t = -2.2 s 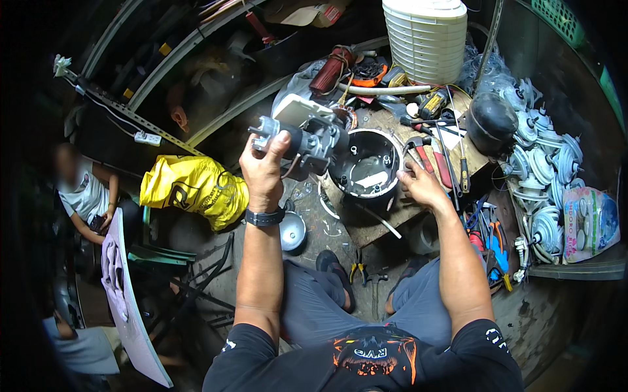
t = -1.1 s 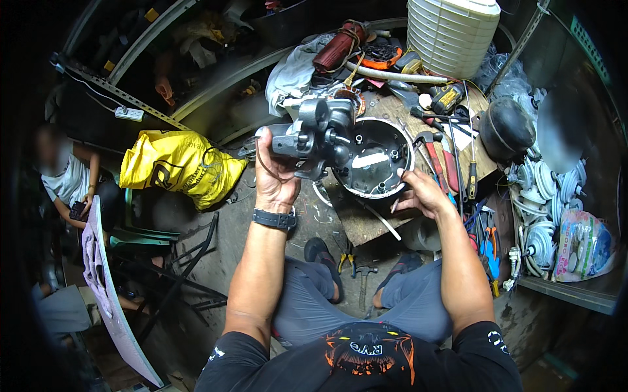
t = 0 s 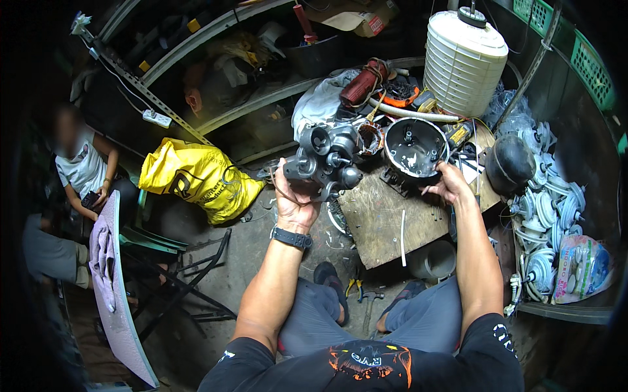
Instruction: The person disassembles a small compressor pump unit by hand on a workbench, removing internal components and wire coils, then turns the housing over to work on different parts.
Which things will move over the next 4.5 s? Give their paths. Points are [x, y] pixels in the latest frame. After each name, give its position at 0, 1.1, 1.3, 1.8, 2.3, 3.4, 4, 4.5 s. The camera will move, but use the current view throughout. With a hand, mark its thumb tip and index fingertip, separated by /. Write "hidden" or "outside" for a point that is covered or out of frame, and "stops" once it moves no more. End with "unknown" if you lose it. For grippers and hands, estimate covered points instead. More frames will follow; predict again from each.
grey metal compressor pump unit: [325, 160] [346, 200] [355, 212] [364, 215] [358, 216] [365, 213] [365, 213] [357, 214]
left hand: [282, 159]/[299, 157] [314, 200]/[332, 194] [324, 215]/[341, 209] [337, 221]/[359, 217] [331, 225]/[356, 217] [335, 230]/[359, 235] [368, 225]/[344, 181] [352, 231]/[338, 185]
right hand: [434, 163]/[426, 163] [435, 190]/[437, 183] [436, 192]/[438, 183] [438, 192]/[441, 182] [406, 228]/[411, 213] [386, 220]/[396, 211] [382, 222]/[392, 212] [370, 233]/[385, 219]

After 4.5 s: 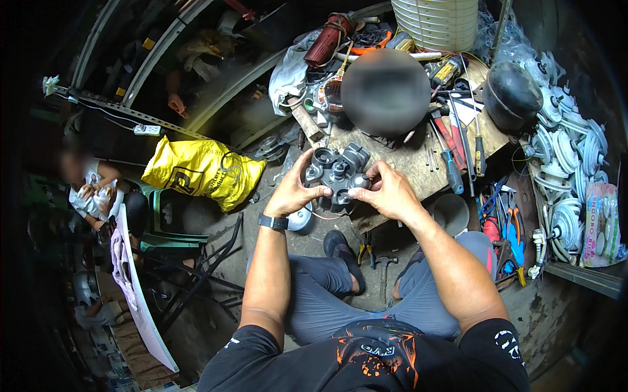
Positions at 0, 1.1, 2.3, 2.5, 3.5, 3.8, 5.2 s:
grey metal compressor pump unit: [338, 175] [333, 176] [339, 162] [333, 162] [326, 162] [324, 160] [314, 159]
left hand: [333, 195]/[315, 149] [318, 193]/[322, 143] [333, 195]/[316, 137] [320, 192]/[312, 135] [308, 188]/[305, 135] [303, 189]/[305, 136] [296, 164]/[290, 152]
right hand: [353, 194]/[371, 176] [338, 209]/[356, 190] [338, 206]/[353, 176] [321, 209]/[337, 177] [307, 214]/[323, 169] [310, 215]/[322, 171] [298, 223]/[301, 169]

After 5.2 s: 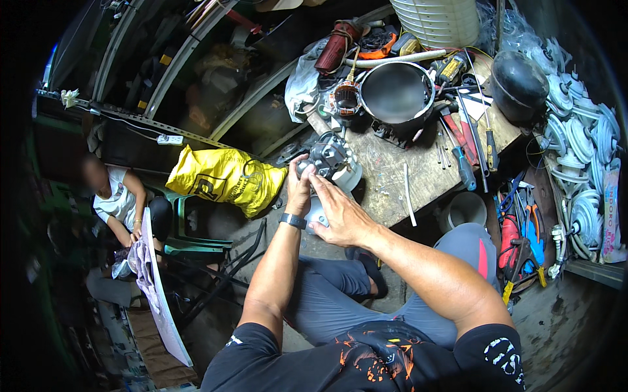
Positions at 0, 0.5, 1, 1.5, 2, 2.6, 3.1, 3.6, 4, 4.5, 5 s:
grey metal compressor pump unit: [330, 161] [340, 155] [355, 165] [359, 168] [358, 181] [358, 181] [357, 183] [353, 182] [352, 182] [353, 182] [342, 170]
long T-handle socket wrench: [475, 140] [475, 140] [480, 137] [488, 131] [488, 120] [523, 106] [496, 125] [403, 218] [405, 217] [422, 196] [416, 167]
left hand: [313, 166]/[308, 155] [316, 151]/[315, 145] [339, 148]/[331, 143] [346, 149]/[333, 147] [355, 164]/[333, 152] [356, 164]/[334, 153] [353, 166]/[333, 157] [341, 168]/[330, 164] [340, 168]/[327, 162] [341, 167]/[330, 164] [312, 155]/[328, 162]
right hand: [314, 222]/[315, 170] [402, 189]/[402, 165] [484, 176]/[496, 164] [503, 166]/[506, 153] [536, 143]/[525, 136] [605, 120]/[590, 104] [478, 161]/[465, 189] [415, 290]/[427, 234] [447, 251]/[444, 235] [474, 225]/[467, 212] [462, 200]/[451, 182]

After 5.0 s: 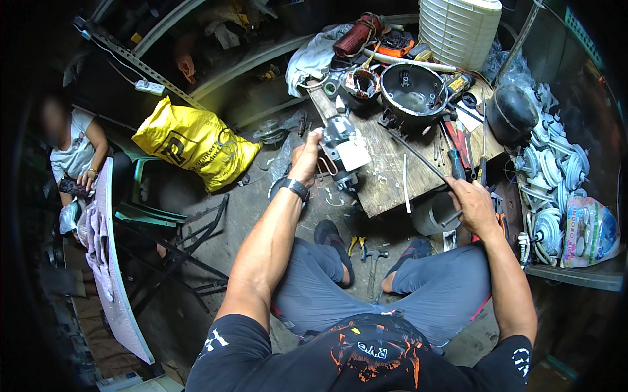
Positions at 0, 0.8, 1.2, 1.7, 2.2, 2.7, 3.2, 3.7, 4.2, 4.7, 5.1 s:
grey metal compressor pump unit: [341, 150] [312, 153] [304, 148] [364, 170] [361, 171] [369, 172] [358, 168] [355, 161] [360, 160] [365, 153] [360, 161]
long T-handle socket wrench: [421, 159] [400, 148] [395, 144] [395, 144] [395, 144] [395, 144] [395, 144] [406, 155] [415, 152] [423, 159] [408, 134]
left hand: [316, 128]/[324, 140] [278, 142]/[298, 146] [270, 146]/[296, 140] [333, 161]/[361, 169] [331, 162]/[358, 171] [336, 165]/[364, 169] [326, 152]/[352, 164] [326, 146]/[354, 155] [328, 144]/[356, 155] [331, 137]/[360, 151] [326, 140]/[347, 162]
right hand: [456, 194]/[449, 177] [434, 179]/[421, 163] [407, 165]/[416, 146] [381, 195]/[390, 192] [379, 203]/[391, 197] [384, 208]/[395, 200] [418, 183]/[424, 169] [434, 181]/[430, 175] [440, 177]/[448, 168] [455, 190]/[448, 200] [443, 168]/[437, 179]

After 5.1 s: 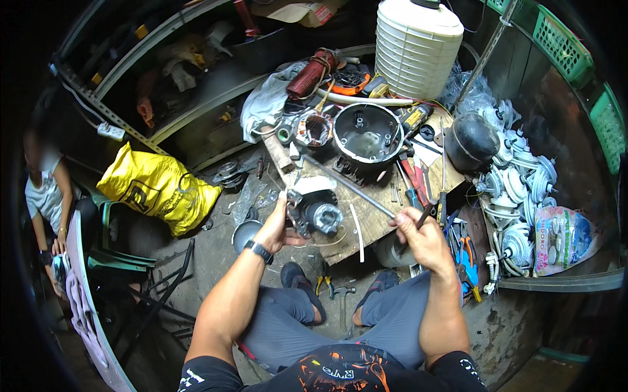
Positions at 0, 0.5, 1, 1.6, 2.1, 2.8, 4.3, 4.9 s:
grey metal compressor pump unit: [315, 209] [309, 222] [310, 223] [312, 223] [314, 214] [317, 207] stops
long T-handle socket wrench: [358, 191] [341, 179] [337, 176] [339, 179] [344, 181] [340, 179] [383, 244] [374, 243]
left hand: [280, 191]/[303, 209] [282, 208]/[280, 231] [285, 218]/[278, 231] [288, 214]/[281, 225] [288, 208]/[281, 211] [303, 210]/[295, 187] [303, 210]/[296, 184] [303, 208]/[298, 181]
right hand: [397, 217]/[392, 226] [371, 219]/[372, 223] [372, 221]/[372, 222] [381, 216]/[378, 221] [384, 213]/[380, 221] [380, 219]/[380, 222] [426, 270]/[413, 275] [442, 262]/[428, 270]

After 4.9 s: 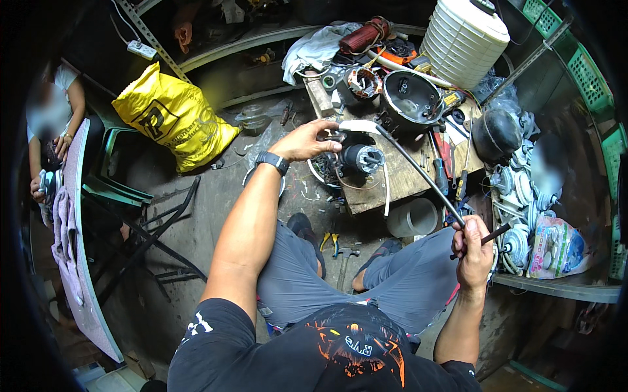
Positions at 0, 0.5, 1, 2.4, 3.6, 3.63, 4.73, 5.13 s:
grey metal compressor pump unit: [354, 152] [354, 152] [354, 151] [340, 161] stops
long T-handle socket wrench: [428, 179] [437, 185] [443, 189] [408, 206] [414, 168] [414, 166] [408, 189] [407, 188]
left hand: [341, 149]/[338, 125] [325, 124]/[326, 147] [333, 129]/[341, 147] [338, 168]/[323, 145] [333, 172]/[325, 148] stops
right hand: [473, 219]/[457, 227] [481, 227]/[465, 232] [482, 226]/[468, 231] [454, 234]/[440, 243] [461, 177]/[453, 185] [461, 174]/[454, 183] [451, 201]/[448, 210] [451, 201]/[448, 208]

